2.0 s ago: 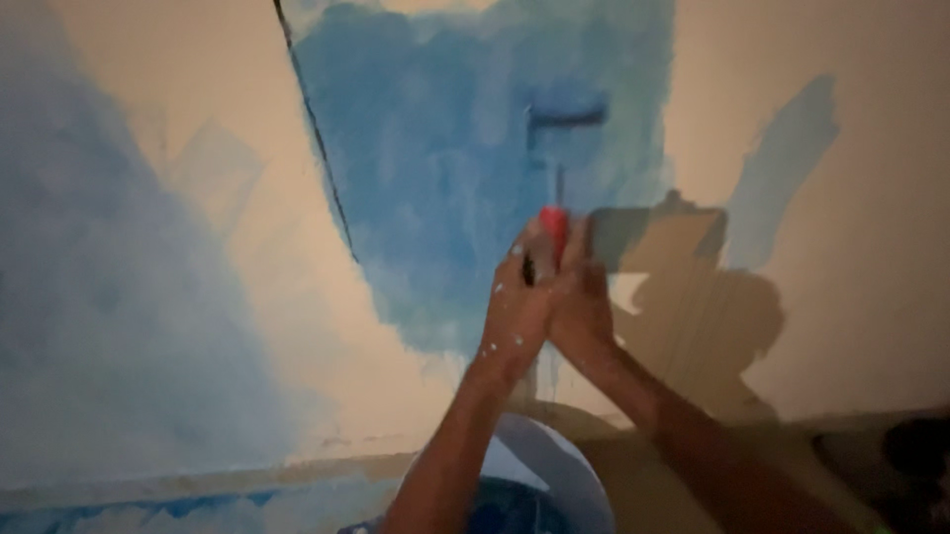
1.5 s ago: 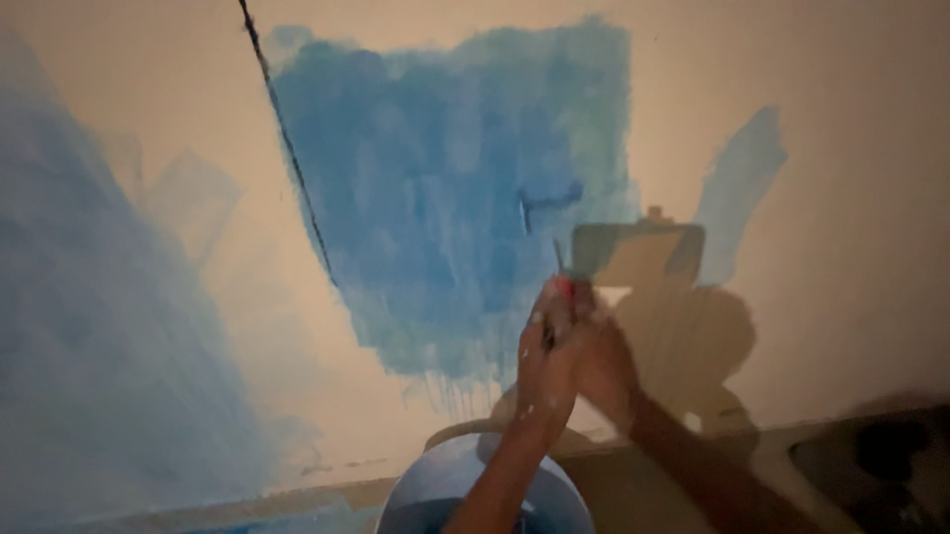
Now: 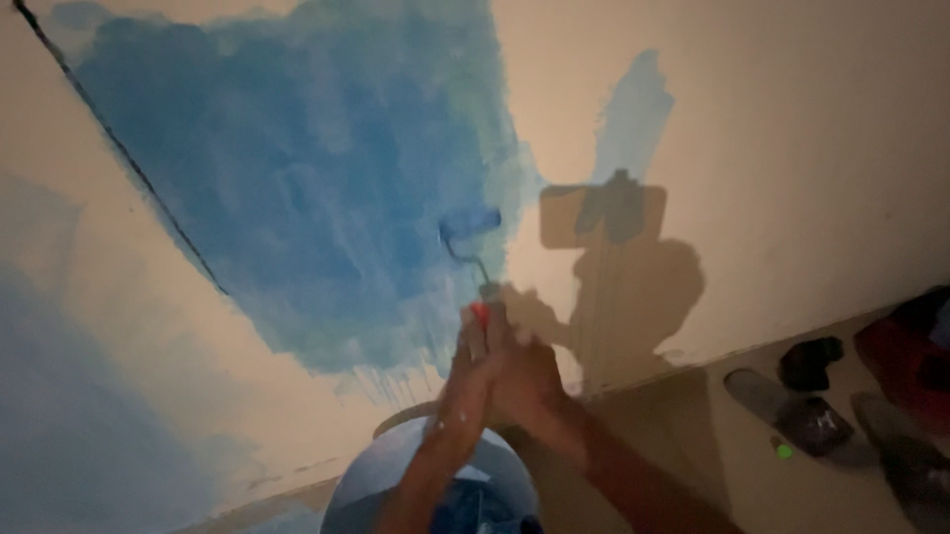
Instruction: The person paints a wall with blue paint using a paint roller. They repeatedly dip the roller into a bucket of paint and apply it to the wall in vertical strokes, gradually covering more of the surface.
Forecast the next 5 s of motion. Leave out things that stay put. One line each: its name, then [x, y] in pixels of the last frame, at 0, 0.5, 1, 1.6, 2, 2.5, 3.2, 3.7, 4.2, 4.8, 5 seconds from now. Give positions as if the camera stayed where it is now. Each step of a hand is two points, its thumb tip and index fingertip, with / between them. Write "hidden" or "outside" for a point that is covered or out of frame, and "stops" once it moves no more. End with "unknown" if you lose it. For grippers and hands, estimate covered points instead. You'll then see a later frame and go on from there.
small paint roller with red handle: [479, 276] [492, 261] [490, 262] [501, 273] [503, 283] [479, 134] [436, 164] [407, 115] [400, 122] [339, 121] [341, 141]
left hand: [500, 336]/[477, 319] [525, 329]/[502, 317] [530, 332]/[522, 303] [536, 328]/[523, 329] [542, 332]/[517, 328] [517, 201]/[494, 191] [496, 255]/[450, 205] [472, 204]/[434, 166] [458, 186]/[428, 183] [382, 187]/[386, 203] [391, 192]/[380, 190]
right hand: [470, 342]/[490, 335] [481, 334]/[510, 313] [478, 324]/[504, 307] [499, 347]/[520, 315] [507, 352]/[521, 319] [471, 220]/[491, 197] [427, 226]/[448, 228] [398, 179]/[430, 188] [397, 229]/[402, 169] [345, 222]/[368, 188] [337, 218]/[376, 195]

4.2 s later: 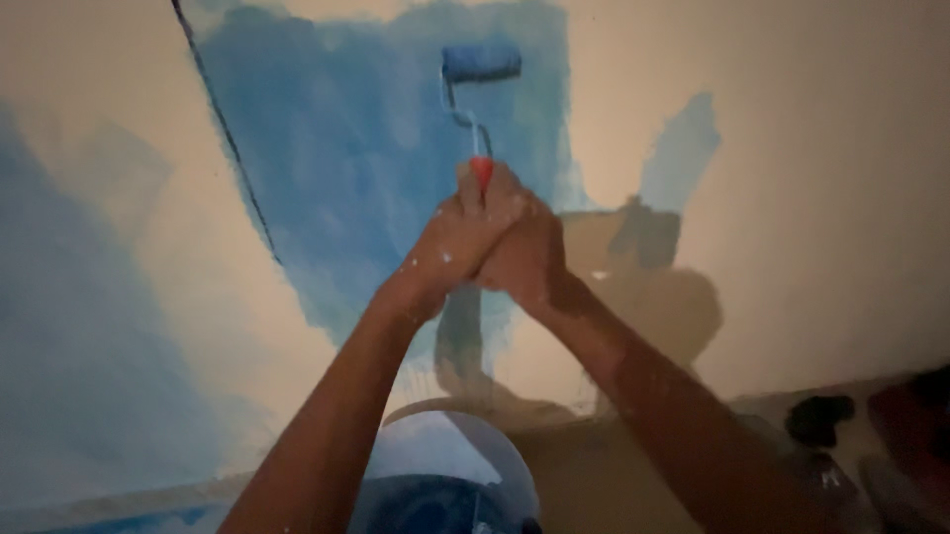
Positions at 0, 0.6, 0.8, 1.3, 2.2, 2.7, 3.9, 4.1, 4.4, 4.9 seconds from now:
small paint roller with red handle: [475, 132] [420, 124] [419, 142] [405, 141] [490, 224] [502, 274] [514, 230] [513, 184] [503, 143] [498, 113]
left hand: [524, 200]/[488, 192] [457, 190]/[447, 205] [465, 196]/[444, 193] [447, 211]/[427, 179] [532, 363]/[496, 329] [474, 355]/[488, 357] [532, 276]/[532, 254] [542, 244]/[524, 212] [547, 221]/[506, 188] [555, 187]/[512, 167]
right hand: [454, 231]/[467, 175] [408, 218]/[432, 189] [402, 213]/[439, 197] [398, 227]/[426, 204] [474, 243]/[491, 256] [495, 292]/[500, 331] [501, 264]/[506, 280] [501, 223]/[507, 234] [488, 186]/[497, 212] [485, 183]/[501, 193]

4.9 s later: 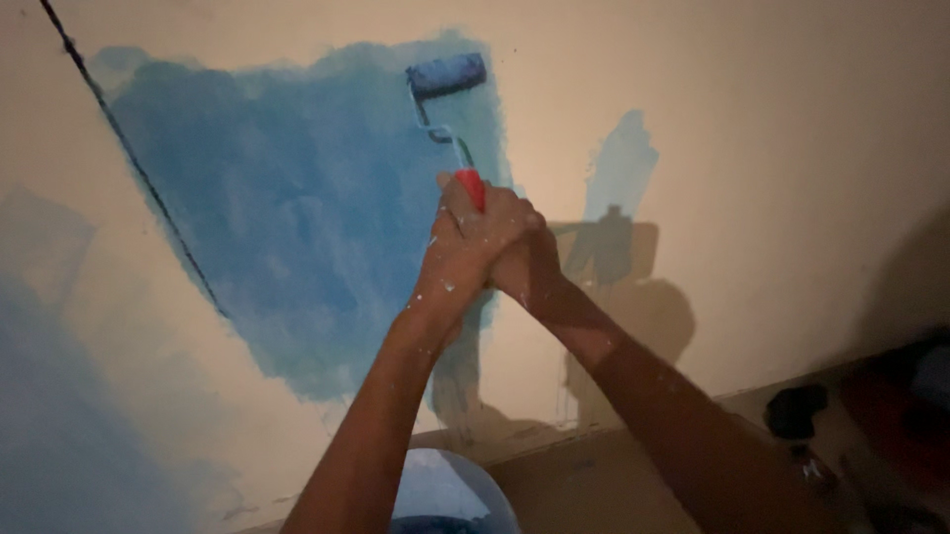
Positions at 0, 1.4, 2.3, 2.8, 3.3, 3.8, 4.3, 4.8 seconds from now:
small paint roller with red handle: [456, 148] [493, 372] [457, 326] [454, 351] [451, 385] [467, 379] [469, 354] [511, 314]
left hand: [523, 222]/[477, 201] [543, 428]/[531, 413] [499, 413]/[481, 384] [495, 424]/[474, 398] [498, 439]/[467, 418] [516, 428]/[486, 406] [509, 416]/[496, 406] [551, 371]/[512, 353]
right hand: [449, 221]/[468, 229] [487, 413]/[489, 407] [447, 393]/[455, 380] [441, 404]/[449, 394] [440, 426]/[446, 418] [457, 418]/[460, 410] [461, 400]/[461, 398] [502, 375]/[508, 365]

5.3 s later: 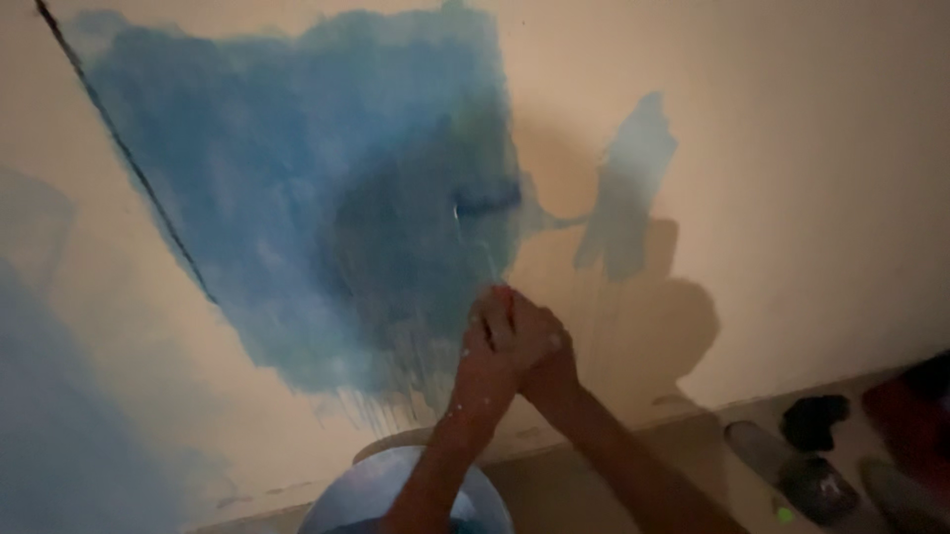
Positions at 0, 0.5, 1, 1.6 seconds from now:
small paint roller with red handle: [491, 263] [479, 236] [458, 228] [430, 204]
left hand: [534, 335]/[491, 297] [531, 311]/[486, 274] [514, 299]/[448, 264] [486, 275]/[418, 240]
right hand: [483, 324]/[496, 311] [470, 273]/[482, 303] [447, 260]/[457, 290] [412, 234]/[435, 265]

